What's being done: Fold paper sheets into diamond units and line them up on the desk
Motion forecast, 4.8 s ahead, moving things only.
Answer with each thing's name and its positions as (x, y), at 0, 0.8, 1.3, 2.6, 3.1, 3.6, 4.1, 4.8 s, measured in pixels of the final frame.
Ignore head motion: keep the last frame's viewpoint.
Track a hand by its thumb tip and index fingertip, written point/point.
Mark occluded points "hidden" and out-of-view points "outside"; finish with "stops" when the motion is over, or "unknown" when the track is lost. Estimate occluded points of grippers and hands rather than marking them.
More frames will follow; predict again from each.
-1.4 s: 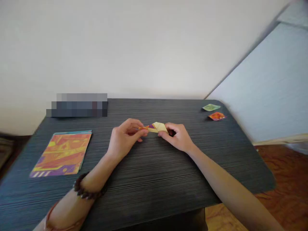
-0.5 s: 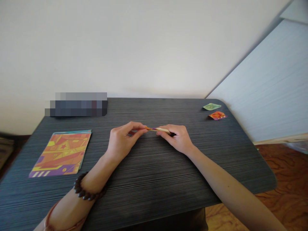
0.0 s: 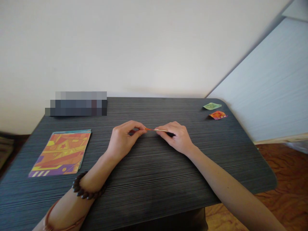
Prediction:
yellow patterned folded paper: (155, 130) (157, 127) (154, 124) (153, 125) (152, 124) (152, 126) (152, 127) (143, 125)
left hand: (145, 130)/(145, 131) (145, 130)/(146, 128) (136, 125)/(139, 123) (139, 126)/(135, 121) (141, 123)/(139, 122) (141, 123)/(140, 123) (142, 124)/(142, 124) (143, 122)/(143, 119)
right hand: (159, 132)/(156, 131) (160, 132)/(158, 130) (160, 134)/(162, 122) (168, 123)/(166, 123) (168, 122)/(167, 124) (168, 123)/(165, 124) (167, 123)/(164, 125) (157, 137)/(157, 133)

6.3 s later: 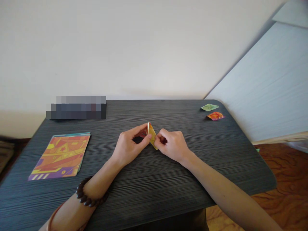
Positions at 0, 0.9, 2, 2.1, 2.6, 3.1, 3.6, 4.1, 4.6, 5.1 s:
yellow patterned folded paper: (152, 135) (148, 142) (148, 142) (149, 140) (147, 136) (147, 136) (147, 136) (149, 138) stops
left hand: (150, 137)/(150, 124) (146, 137)/(148, 127) (146, 137)/(148, 130) (147, 137)/(148, 130) (144, 133)/(149, 127) (144, 131)/(148, 126) (145, 131)/(148, 126) (147, 133)/(149, 128) (149, 134)/(149, 128) (150, 135)/(150, 128)
right hand: (156, 138)/(160, 142) (156, 139)/(159, 145) (155, 139)/(152, 134) (156, 138)/(150, 131) (158, 136)/(148, 131) (158, 137)/(146, 131) (157, 139)/(146, 132) (153, 136)/(154, 139) stops

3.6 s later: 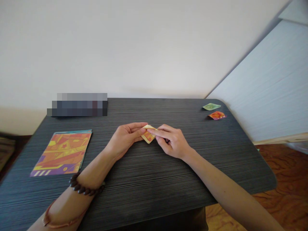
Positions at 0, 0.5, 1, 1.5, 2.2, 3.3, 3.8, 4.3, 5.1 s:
left hand: (147, 129)/(149, 124) (149, 132)/(150, 126) (150, 132)/(150, 127) (151, 134)/(151, 127) (151, 132)/(149, 129) (154, 140)/(155, 133) (155, 144)/(154, 142) (155, 144)/(153, 142) (149, 129)/(151, 131)
right hand: (158, 137)/(148, 131) (154, 135)/(156, 137) (154, 136)/(156, 138) (153, 137)/(156, 139) (153, 137)/(156, 140) (159, 131)/(157, 135) (158, 131)/(158, 136) (158, 131)/(157, 134) (155, 136)/(156, 141)

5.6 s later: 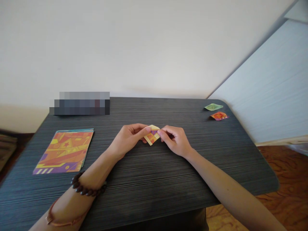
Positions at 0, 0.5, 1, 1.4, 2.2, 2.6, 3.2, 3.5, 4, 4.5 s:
left hand: (151, 129)/(154, 129) (151, 129)/(154, 130) (152, 131)/(154, 132) (154, 135)/(156, 135) (153, 137)/(152, 125) (154, 134)/(155, 135) (152, 142)/(151, 132) (150, 137)/(148, 134) (150, 141)/(151, 138) (152, 143)/(152, 139)
right hand: (160, 133)/(162, 141) (161, 131)/(163, 139) (159, 135)/(161, 142) (162, 132)/(163, 138) (163, 130)/(165, 137) (158, 136)/(159, 140) (162, 130)/(160, 134) (162, 135)/(159, 125) (160, 142)/(158, 132) (160, 143)/(158, 133)

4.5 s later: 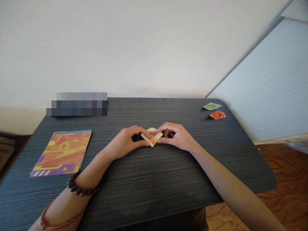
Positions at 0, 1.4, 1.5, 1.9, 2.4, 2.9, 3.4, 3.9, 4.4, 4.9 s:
left hand: (151, 144)/(151, 139) (146, 138)/(154, 136) (146, 138)/(154, 135) (147, 140)/(154, 136) (147, 141)/(155, 137) (149, 140)/(155, 136) (149, 138)/(150, 138) (148, 135)/(148, 134) stops
right hand: (159, 143)/(156, 134) (160, 136)/(157, 131) (160, 135)/(157, 130) (160, 136)/(157, 135) (160, 137)/(158, 137) (160, 136)/(157, 135) (158, 135)/(156, 136) stops

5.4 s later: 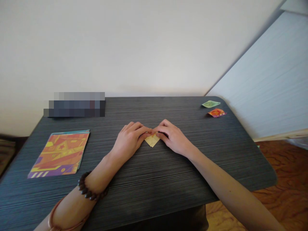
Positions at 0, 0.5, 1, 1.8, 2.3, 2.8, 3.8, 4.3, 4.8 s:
left hand: (149, 134)/(150, 133) (149, 135)/(150, 132) (148, 136)/(153, 129) (148, 136)/(153, 128) (148, 138)/(152, 130) (146, 135)/(150, 130) (149, 137)/(147, 135) (145, 139)/(150, 137) (142, 139)/(152, 141)
right hand: (158, 133)/(152, 134) (159, 135)/(154, 139) (162, 135)/(155, 137) (165, 133)/(158, 134) (164, 135)/(158, 136) (158, 139)/(151, 132) (156, 138)/(155, 134) (159, 137)/(154, 136) (161, 140)/(153, 141)

